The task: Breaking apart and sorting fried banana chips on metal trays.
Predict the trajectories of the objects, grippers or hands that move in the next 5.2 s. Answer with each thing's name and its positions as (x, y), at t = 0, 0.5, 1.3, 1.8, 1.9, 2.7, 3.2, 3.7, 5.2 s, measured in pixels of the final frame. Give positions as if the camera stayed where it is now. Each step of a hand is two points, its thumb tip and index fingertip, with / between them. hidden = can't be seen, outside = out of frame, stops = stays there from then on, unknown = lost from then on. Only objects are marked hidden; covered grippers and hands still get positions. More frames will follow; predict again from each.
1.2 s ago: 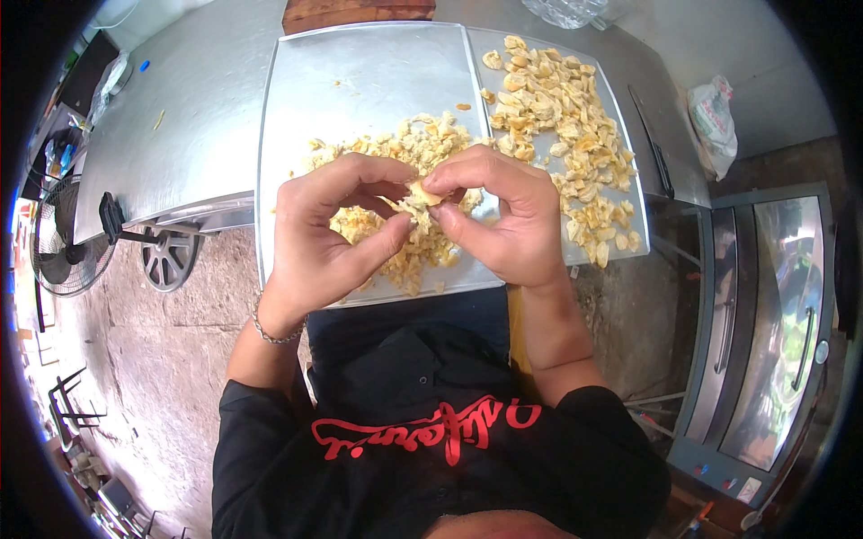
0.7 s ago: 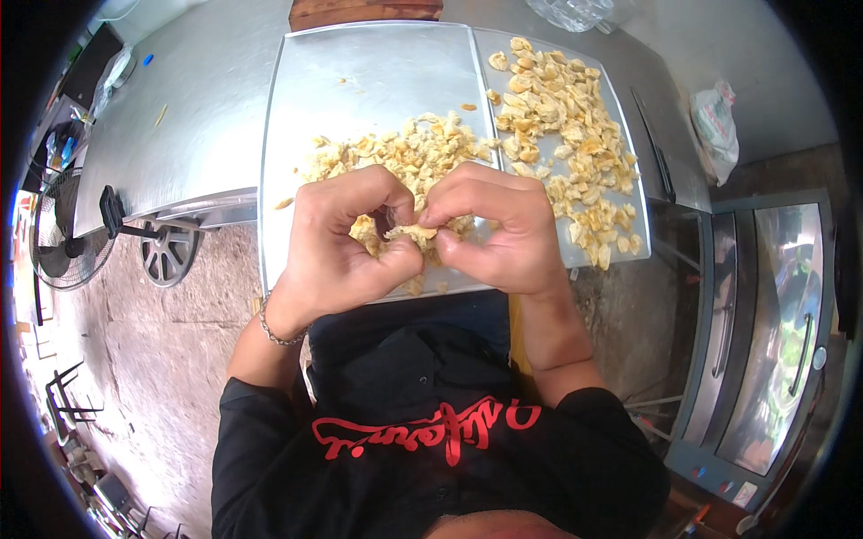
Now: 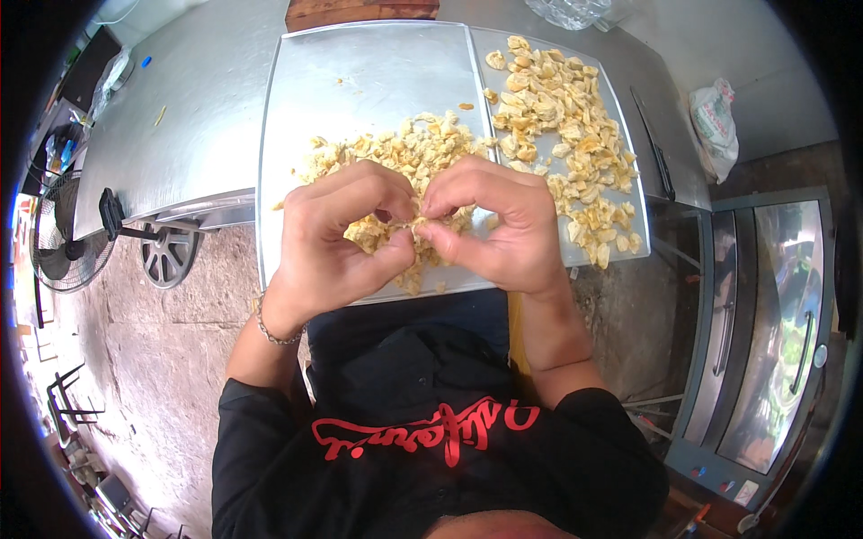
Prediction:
left hand: (400, 226)/(397, 214) (393, 238)/(394, 227) (406, 233)/(419, 207) (405, 236)/(406, 228) (403, 236)/(405, 228) (377, 201)/(391, 176) (360, 183)/(373, 166) (357, 173)/(364, 166) (368, 174)/(373, 159)
right hand: (429, 235)/(431, 216) (433, 229)/(441, 218) (432, 224)/(436, 201) (427, 232)/(437, 218) (428, 229)/(438, 215) (475, 159)/(468, 143) (476, 160)/(465, 152) (473, 166)/(462, 159) (467, 170)/(458, 151)

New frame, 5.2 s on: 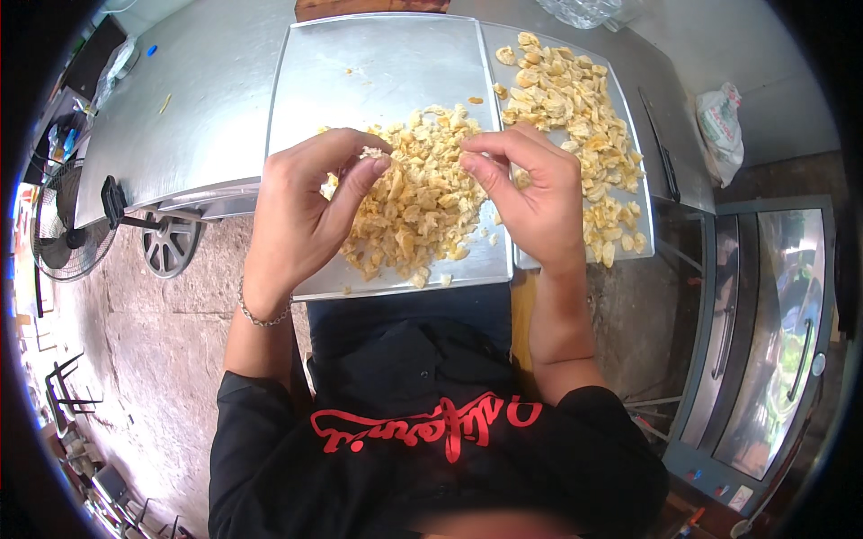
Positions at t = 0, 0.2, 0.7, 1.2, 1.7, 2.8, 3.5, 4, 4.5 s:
pile of broken banana chips: (415, 197) (415, 197) (415, 197) (415, 197) (415, 197) (415, 197) (395, 188) (365, 174) (354, 186)
left hand: (377, 164)/(383, 150) (372, 165)/(384, 143) (345, 166)/(372, 154) (366, 168)/(375, 160) (354, 173)/(363, 164) (374, 167)/(377, 158) (307, 184)/(295, 138) (283, 174)/(273, 126) (282, 172)/(271, 125)
right hand: (476, 164)/(468, 144) (494, 157)/(466, 137) (494, 159)/(465, 142) (482, 160)/(462, 143) (479, 161)/(464, 143) (462, 183)/(451, 163) (400, 122)/(383, 108) (402, 258)/(377, 246) (436, 240)/(410, 221)

